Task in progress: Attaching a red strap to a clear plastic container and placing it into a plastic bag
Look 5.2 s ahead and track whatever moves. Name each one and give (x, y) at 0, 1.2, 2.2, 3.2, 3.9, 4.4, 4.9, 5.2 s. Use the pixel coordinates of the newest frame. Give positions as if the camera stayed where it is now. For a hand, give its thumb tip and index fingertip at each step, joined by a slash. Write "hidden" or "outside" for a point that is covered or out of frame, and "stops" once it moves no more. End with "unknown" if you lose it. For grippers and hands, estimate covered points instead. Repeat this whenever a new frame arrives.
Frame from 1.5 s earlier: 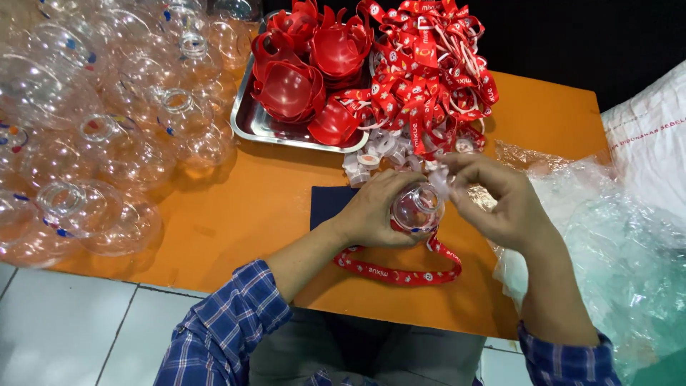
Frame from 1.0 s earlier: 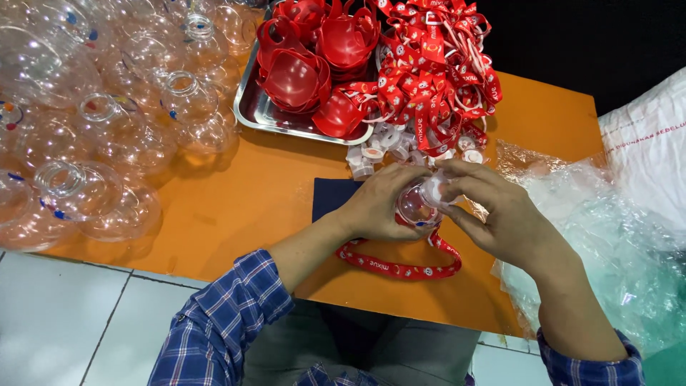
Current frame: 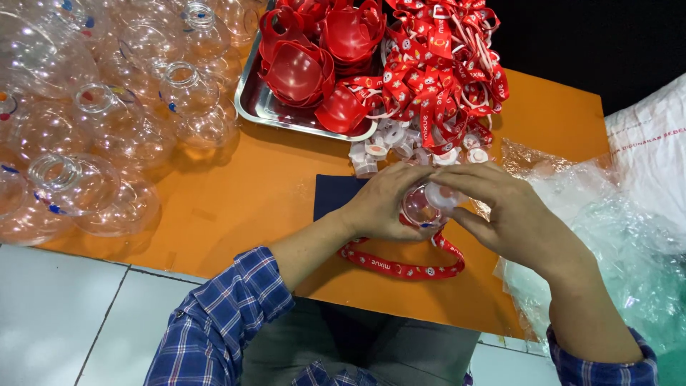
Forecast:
clear plastic container with red holder: (422, 205) (430, 207) (437, 212) (436, 257) (465, 224) (455, 212) (448, 216) (445, 215)
red printed strap: (405, 270) (411, 270) (444, 298) outside outside (547, 360) (531, 344) (525, 337)
small white plastic cap: (442, 194) (449, 192) (454, 198) (448, 212) hidden hidden hidden hidden
left hand: (434, 232)/(440, 171) (440, 235)/(444, 178) (440, 246)/(447, 180) (434, 303)/(443, 207) (467, 276)/(444, 210) (457, 258)/(440, 164) (454, 268)/(445, 172) (441, 267)/(439, 169)
right hand: (446, 214)/(432, 179) (434, 203)/(434, 166) (434, 206)/(449, 162) (450, 266)/(454, 226) (493, 205)/(456, 228) (493, 212)/(450, 229) (475, 233)/(441, 235) (463, 232)/(439, 228)

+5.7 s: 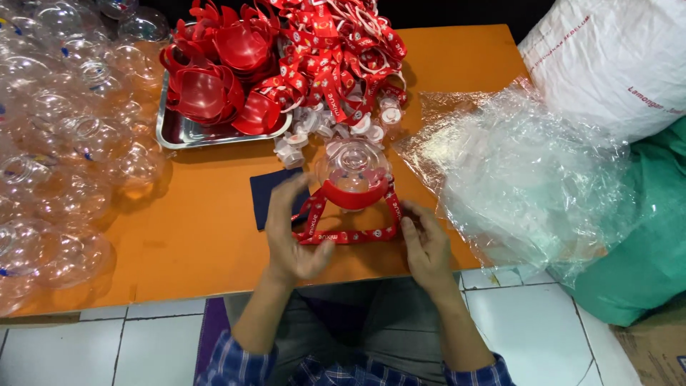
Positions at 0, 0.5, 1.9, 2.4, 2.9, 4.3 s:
clear plastic bag: hidden hidden (444, 243) (422, 263) (397, 300) (396, 264)
left hand: (336, 242)/(306, 175) (344, 257)/(341, 246) (381, 278)/(375, 233) (343, 245)/(340, 234) (365, 257)/(367, 250) (343, 251)/(351, 238)
right hand: (408, 219)/(403, 204) (479, 203)/(513, 183) (544, 233)/(550, 215) (535, 241)/(487, 258) (462, 256)/(405, 226) (426, 245)/(429, 227)

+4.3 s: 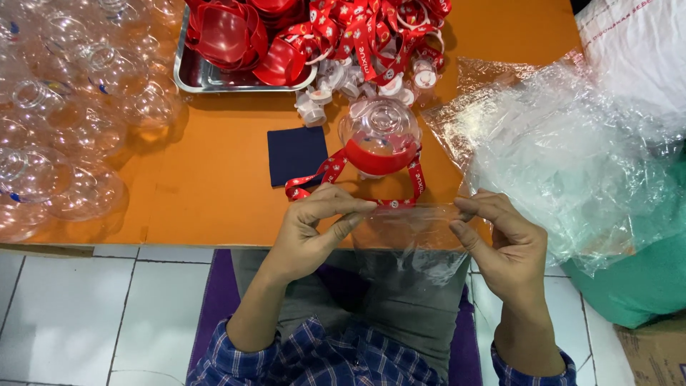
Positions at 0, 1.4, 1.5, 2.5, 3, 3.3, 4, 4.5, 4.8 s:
clear plastic bag: (416, 238) (398, 248) (397, 247) (409, 265) (395, 258) (393, 267) (413, 296) (413, 260) (396, 229)
left hand: (362, 218)/(372, 205) (359, 225)/(356, 228) (358, 229)/(349, 233) (396, 258)/(396, 250) (355, 246)/(346, 249) (349, 256)/(345, 262) (366, 193)/(370, 207) (352, 135)/(359, 143) (350, 117)/(353, 125)
right hand: (449, 222)/(456, 204) (447, 227)/(450, 231) (444, 232)/(450, 236) (421, 248)/(426, 249) (442, 251)/(450, 256) (442, 253)/(450, 258) (453, 176)/(448, 185) (434, 130)/(429, 143) (422, 114)/(424, 129)

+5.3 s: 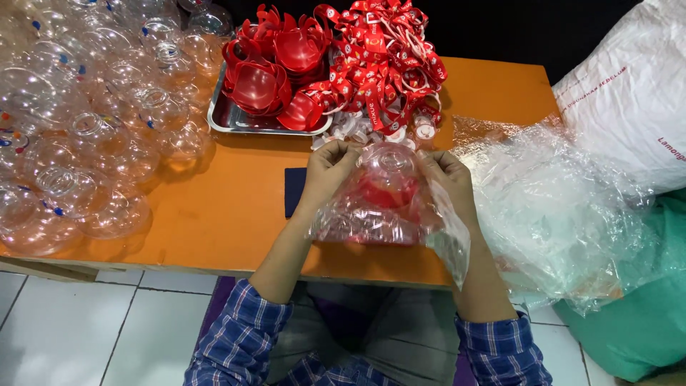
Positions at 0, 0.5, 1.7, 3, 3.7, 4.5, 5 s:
clear plastic bag: (388, 209) (384, 165) (343, 153) (380, 123) (389, 124) (391, 125) (393, 133)
left hand: (359, 150)/(359, 153) (359, 152)/(356, 150) (361, 166)/(362, 166) (355, 176)/(359, 176) (351, 172)/(354, 179) (381, 212)/(370, 138) (393, 215)/(379, 146)
right hand: (416, 154)/(417, 165) (415, 150)/(418, 160) (411, 155)/(412, 164) (404, 173)/(405, 182) (402, 172)/(397, 186) (372, 212)/(404, 143) (369, 214)/(400, 146)

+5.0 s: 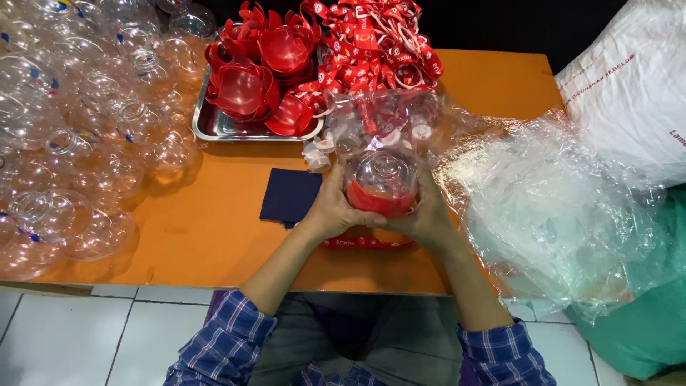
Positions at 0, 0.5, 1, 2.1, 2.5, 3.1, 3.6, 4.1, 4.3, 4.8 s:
clear plastic bag: (388, 135) (392, 140) (389, 142) (384, 145) (386, 149) (384, 164) (385, 177) (386, 179) (383, 182) (381, 183)
left hand: (389, 224)/(373, 150) (372, 232)/(364, 171) (332, 174)/(343, 174) (338, 191)/(344, 176) (347, 193)/(348, 181) (344, 197)/(347, 184) (352, 201)/(344, 194) (350, 199)/(340, 197) (356, 202)/(343, 195) (355, 219)/(354, 196)
right hand: (365, 224)/(395, 150) (400, 220)/(397, 177) (424, 187)/(415, 198) (403, 191)/(412, 185) (413, 193)/(417, 188) (404, 198)/(408, 202) (397, 206)/(404, 206) (402, 211)/(406, 212) (400, 212)/(403, 212) (399, 216)/(408, 202)

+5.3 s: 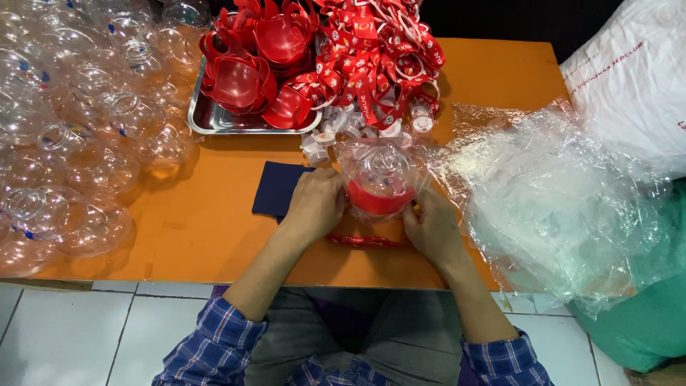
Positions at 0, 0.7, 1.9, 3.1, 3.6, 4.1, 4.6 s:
clear plastic container with red holder: (381, 182) (381, 184) (395, 214) (392, 225) (402, 211) (392, 212) (382, 211)
red printed strap: (366, 241) (366, 241) (498, 139) (439, 190) (424, 145) (445, 129) (416, 154)
small white plastic cap: hidden hidden (405, 189) (395, 203) (402, 198) (393, 200) (382, 196)
clear plastic bag: (382, 174) (383, 178) (391, 226) (390, 233) (405, 222) (393, 229) (379, 227)
left hand: (342, 191)/(341, 199) (343, 199)/(345, 197) (369, 217)/(374, 164) (353, 204)/(364, 171) (386, 227)/(384, 201) (383, 215)/(376, 217) (353, 200)/(364, 160)
right hand: (399, 196)/(401, 200) (394, 208)/(402, 210) (379, 241)/(394, 220) (437, 196)/(431, 194) (426, 150)/(419, 153) (444, 129)/(438, 131) (409, 150)/(418, 150)

